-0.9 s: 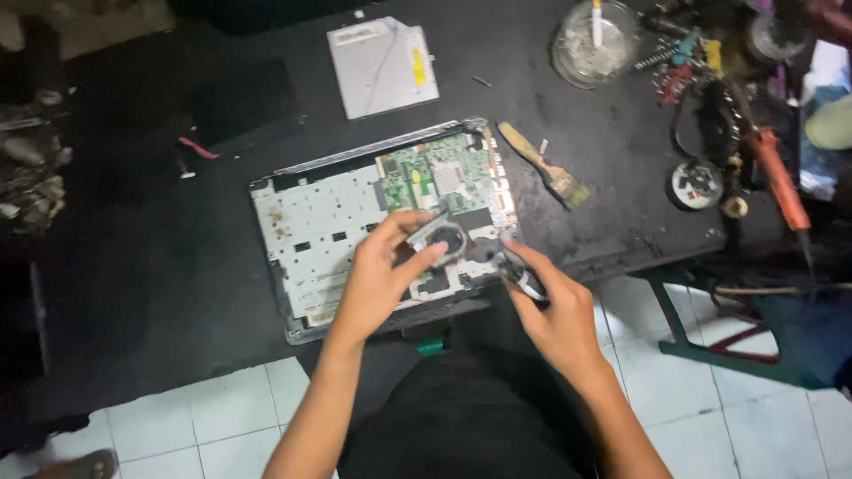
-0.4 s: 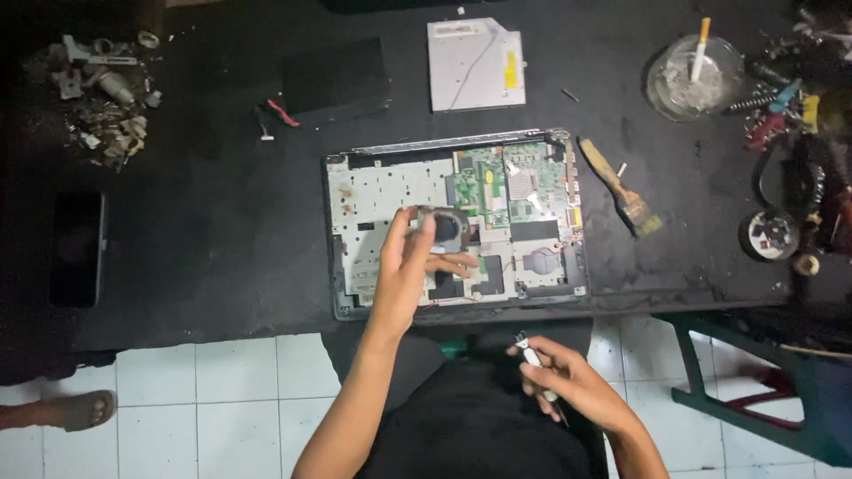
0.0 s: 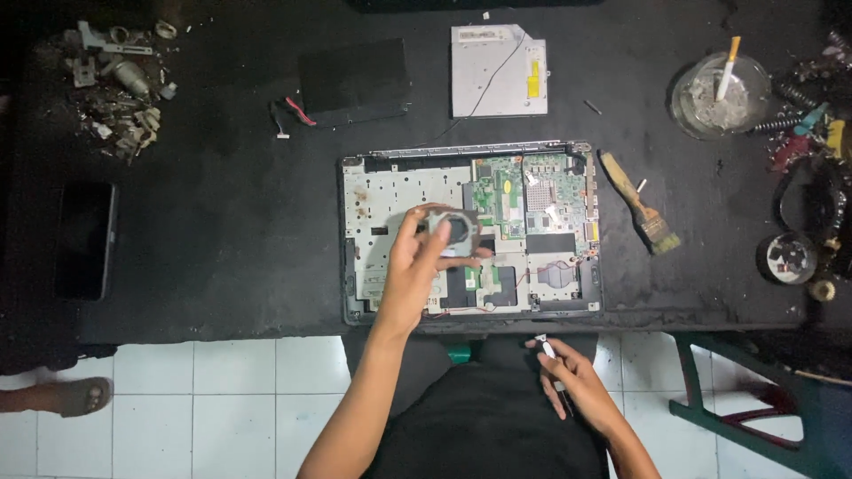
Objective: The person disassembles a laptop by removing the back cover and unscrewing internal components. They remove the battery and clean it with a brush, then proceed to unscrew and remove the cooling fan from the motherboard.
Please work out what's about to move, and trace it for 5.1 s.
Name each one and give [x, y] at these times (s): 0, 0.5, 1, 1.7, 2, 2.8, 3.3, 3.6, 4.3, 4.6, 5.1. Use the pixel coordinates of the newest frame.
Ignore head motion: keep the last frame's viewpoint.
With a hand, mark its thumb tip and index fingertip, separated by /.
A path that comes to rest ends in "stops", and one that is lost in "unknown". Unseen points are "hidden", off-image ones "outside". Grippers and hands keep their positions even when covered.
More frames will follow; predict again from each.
left hand: [451, 231]/[451, 207] [464, 238]/[454, 208] [465, 237]/[452, 206] [458, 230]/[452, 207] [477, 250]/[453, 208] [477, 250]/[451, 206] [467, 241]/[449, 209] stops

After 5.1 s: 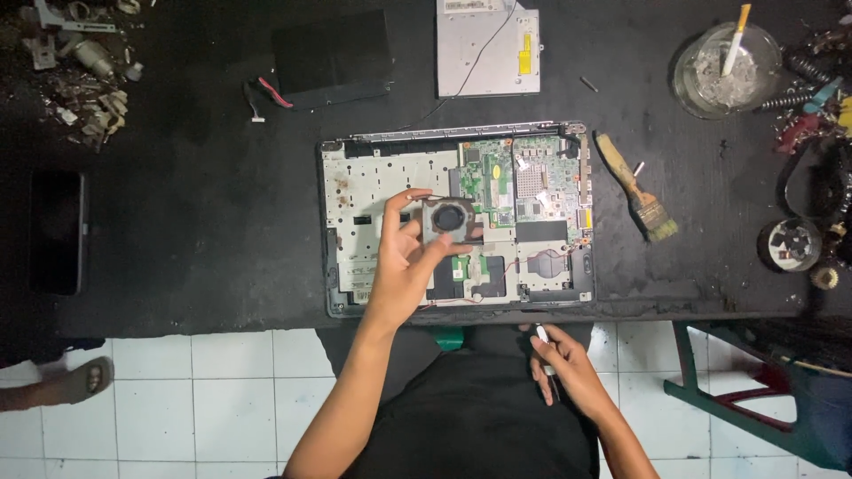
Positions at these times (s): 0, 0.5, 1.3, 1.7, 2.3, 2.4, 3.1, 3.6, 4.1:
small laptop cooling fan: [447, 220] [445, 224] [446, 228] [448, 226] [446, 217] [448, 225] [440, 202] [428, 1] outside
left hand: [449, 233]/[432, 199] [444, 229]/[431, 204] [448, 233]/[430, 202] [441, 228]/[432, 205] [442, 230]/[431, 200] [443, 229]/[432, 200] [456, 223]/[433, 173] [432, 0]/outside outside
right hand: [533, 338]/[519, 341] [532, 337]/[518, 340] [532, 338]/[521, 340] [532, 338]/[529, 350] [532, 337]/[524, 344] [532, 336]/[519, 339] [533, 336]/[533, 353] stops

